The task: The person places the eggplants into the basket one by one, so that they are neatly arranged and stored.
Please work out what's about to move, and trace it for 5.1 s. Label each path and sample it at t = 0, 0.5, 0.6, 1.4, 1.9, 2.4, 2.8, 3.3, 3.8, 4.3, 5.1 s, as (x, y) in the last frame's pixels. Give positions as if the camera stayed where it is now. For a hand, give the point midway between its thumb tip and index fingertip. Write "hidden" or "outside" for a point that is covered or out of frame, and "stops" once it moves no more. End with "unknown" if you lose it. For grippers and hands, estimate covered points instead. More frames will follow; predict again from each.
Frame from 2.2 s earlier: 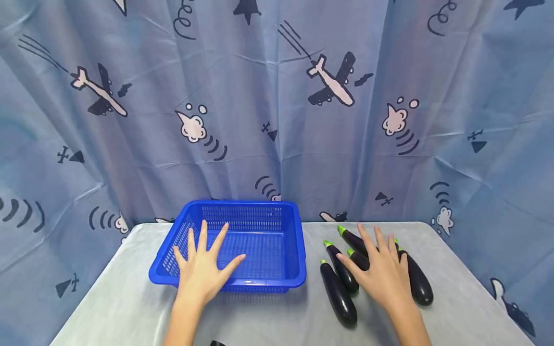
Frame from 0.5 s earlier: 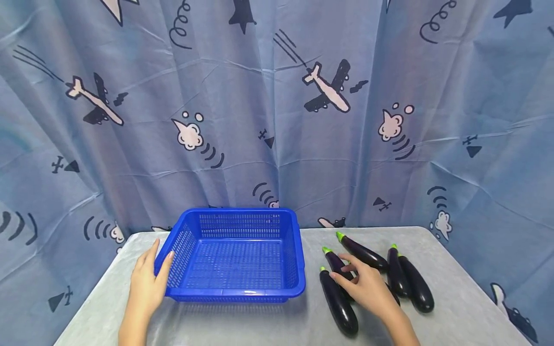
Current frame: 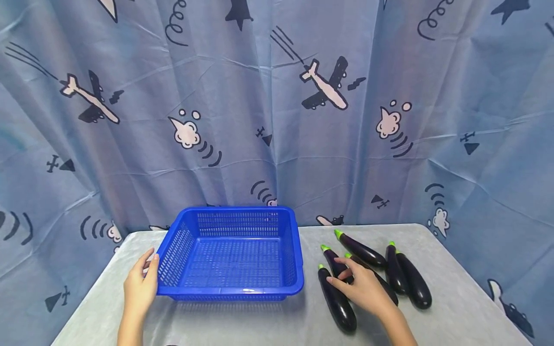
dark eggplant with small green stem: (337, 300) (337, 300) (333, 299) (329, 300) (328, 298) (333, 290) (333, 286) (333, 277) (325, 265) (312, 254) (285, 240)
right hand: (340, 268) (335, 276) (333, 280) (329, 284) (329, 281) (335, 272) (334, 269) (334, 261) (328, 249) (314, 238) (290, 228)

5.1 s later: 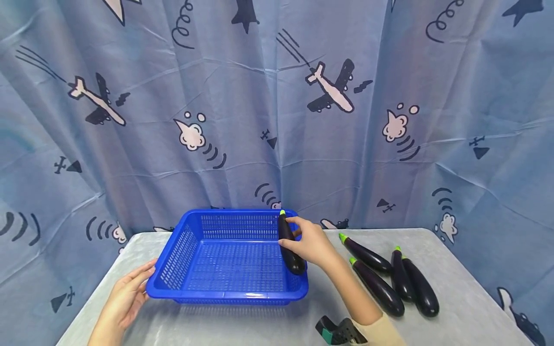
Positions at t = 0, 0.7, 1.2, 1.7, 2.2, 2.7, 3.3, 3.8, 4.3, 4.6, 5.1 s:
dark eggplant with small green stem: (289, 244) (270, 240) (256, 240) (245, 243) (225, 249) (213, 251) (212, 252) (203, 262) (196, 266) stops
right hand: (294, 231) (274, 226) (259, 227) (248, 232) (229, 239) (217, 240) (216, 243) (208, 253) (203, 258) stops

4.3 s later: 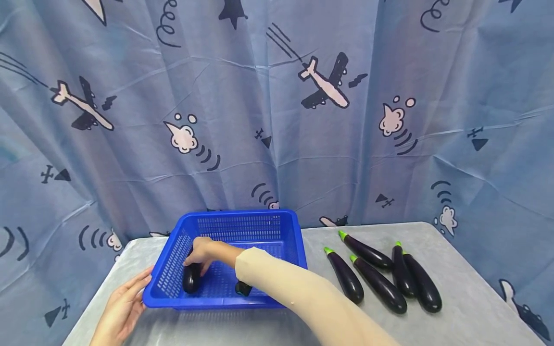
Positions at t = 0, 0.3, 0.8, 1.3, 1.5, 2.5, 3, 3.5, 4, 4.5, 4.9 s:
right hand: (200, 262) (200, 263) (199, 261) (202, 251) (203, 248) (213, 251) (215, 256) (229, 246) (249, 242) (271, 238) (296, 236)

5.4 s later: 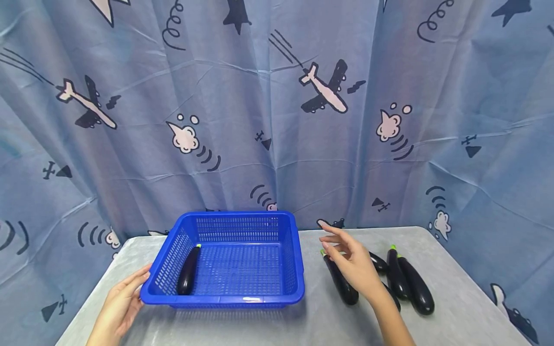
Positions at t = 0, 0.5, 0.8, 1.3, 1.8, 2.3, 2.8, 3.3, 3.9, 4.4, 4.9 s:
purple eggplant with green cap: (340, 278) (340, 278) (340, 278) (340, 278) (337, 277) (333, 277) (335, 275) (334, 269) (331, 264) (327, 260) (318, 253)
right hand: (331, 234) (347, 238) (349, 244) (349, 254) (343, 263) (337, 268) (340, 265) (340, 260) (338, 254) (334, 251) (325, 243)

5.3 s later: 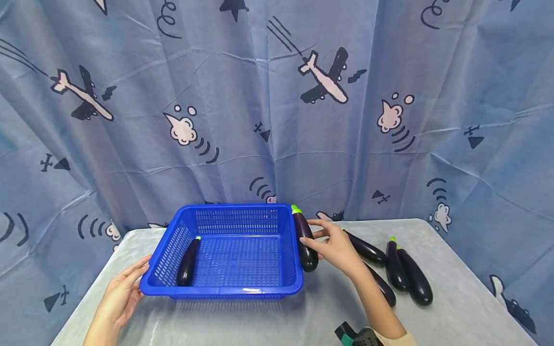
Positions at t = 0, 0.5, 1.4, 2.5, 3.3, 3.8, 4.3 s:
purple eggplant with green cap: (305, 239) (287, 233) (262, 231) (236, 241) (220, 248) (216, 250) (216, 253)
right hand: (314, 230) (296, 224) (271, 222) (243, 232) (226, 241) (224, 240) (223, 245)

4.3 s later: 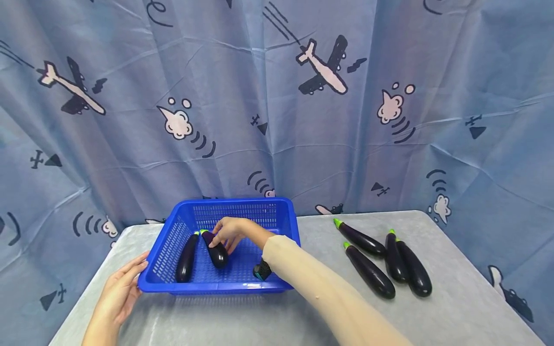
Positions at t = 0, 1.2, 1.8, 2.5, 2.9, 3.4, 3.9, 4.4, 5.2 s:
purple eggplant with green cap: (215, 249) (202, 260) stops
right hand: (222, 241) (217, 251) (218, 248) (227, 238) (231, 238) (235, 230) (244, 222) (257, 227) (281, 238)

